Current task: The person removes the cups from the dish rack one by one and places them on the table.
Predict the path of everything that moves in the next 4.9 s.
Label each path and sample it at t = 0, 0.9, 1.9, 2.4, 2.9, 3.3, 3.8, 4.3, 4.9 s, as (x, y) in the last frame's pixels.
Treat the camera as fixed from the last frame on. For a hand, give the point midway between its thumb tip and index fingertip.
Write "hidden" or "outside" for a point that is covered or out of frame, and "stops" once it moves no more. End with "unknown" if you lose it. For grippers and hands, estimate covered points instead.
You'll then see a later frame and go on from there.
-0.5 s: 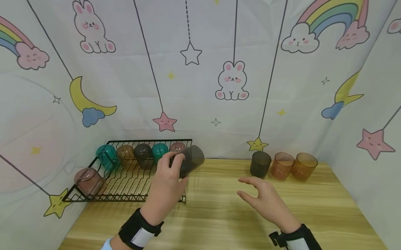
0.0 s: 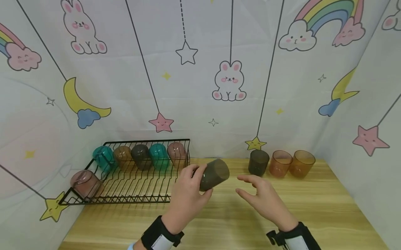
dark gray translucent cup: (214, 174) (221, 175) (224, 177) (224, 177) (224, 179) (230, 172) (237, 162) stops
left hand: (206, 176) (216, 176) (221, 180) (221, 180) (221, 183) (215, 183) stops
right hand: (232, 182) (232, 171) (226, 169) (222, 170) (222, 173) (228, 167) (235, 159) stops

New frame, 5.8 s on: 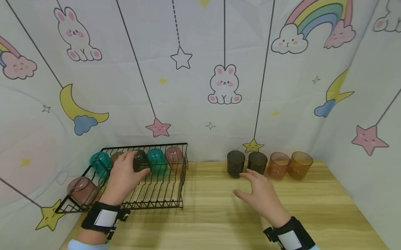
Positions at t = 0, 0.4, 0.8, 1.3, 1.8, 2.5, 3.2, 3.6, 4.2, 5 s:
pink translucent cup: (83, 191) (83, 191) (83, 191) (79, 188) (83, 185) (106, 175) (150, 158) (177, 162) (202, 174) (212, 177)
left hand: (140, 160) (120, 166) (113, 172) (103, 182) (95, 182) (110, 177) (150, 161) (173, 166) (199, 178) (208, 184)
right hand: (233, 181) (228, 192) (225, 195) (223, 197) (224, 198) (223, 198) (224, 194) (223, 190) (222, 184) (222, 178)

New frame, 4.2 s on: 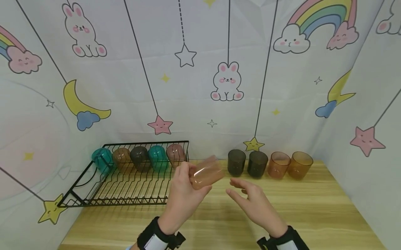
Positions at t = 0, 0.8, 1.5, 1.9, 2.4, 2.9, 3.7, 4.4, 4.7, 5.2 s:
pink translucent cup: (206, 173) (216, 177) (217, 178) (218, 180) (219, 183) (214, 183) (212, 162) stops
left hand: (201, 176) (210, 182) (214, 183) (216, 183) (217, 187) (212, 188) (204, 191) (207, 195) (207, 197) (180, 170)
right hand: (223, 182) (224, 176) (222, 175) (221, 175) (219, 177) (213, 176) (209, 160) (210, 159) stops

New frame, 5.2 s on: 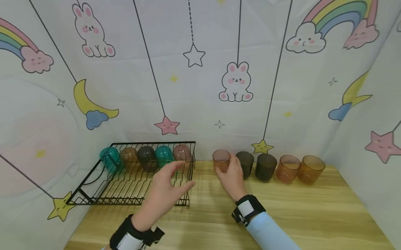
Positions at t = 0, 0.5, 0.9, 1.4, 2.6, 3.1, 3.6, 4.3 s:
smoky black translucent cup: (147, 158) (147, 158) (147, 158) (149, 157) (147, 167) (147, 165) (163, 158) (202, 169)
left hand: (187, 171) (129, 143) (142, 152) (155, 154) (143, 161) (142, 158) (160, 156) (194, 168)
right hand: (220, 159) (227, 170) (227, 183) (223, 189) (222, 192) (223, 190) (223, 187) (228, 178)

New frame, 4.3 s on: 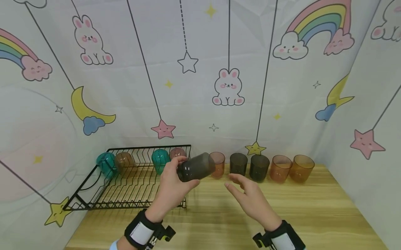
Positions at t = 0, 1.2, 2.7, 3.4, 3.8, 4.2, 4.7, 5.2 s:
smoky black translucent cup: (197, 167) (214, 173) (220, 181) (223, 183) (243, 179) (272, 177) (298, 179) (309, 182)
left hand: (190, 169) (210, 176) (216, 186) (218, 187) (221, 189) (218, 192) stops
right hand: (222, 177) (226, 171) (222, 173) (225, 175) (244, 172) (271, 172) (297, 174) (308, 177)

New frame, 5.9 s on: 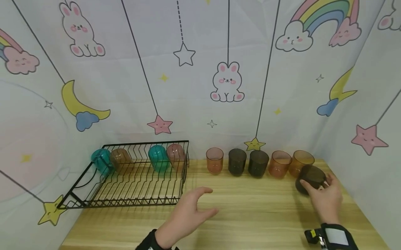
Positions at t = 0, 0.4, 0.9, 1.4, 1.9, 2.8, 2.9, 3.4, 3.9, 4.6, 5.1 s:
teal translucent cup: (159, 158) (159, 158) (159, 158) (159, 158) (160, 158) (150, 163) (150, 159) (168, 152) (197, 169) (212, 175) (217, 176)
left hand: (213, 196) (186, 171) (161, 150) (161, 151) (162, 154) (150, 156) (149, 153) (165, 150) (191, 169) (206, 174) (211, 175)
right hand: (310, 175) (306, 165) (259, 170) (234, 189) (231, 191) (231, 191) (231, 190) (231, 187) (231, 186) (230, 179) (231, 176)

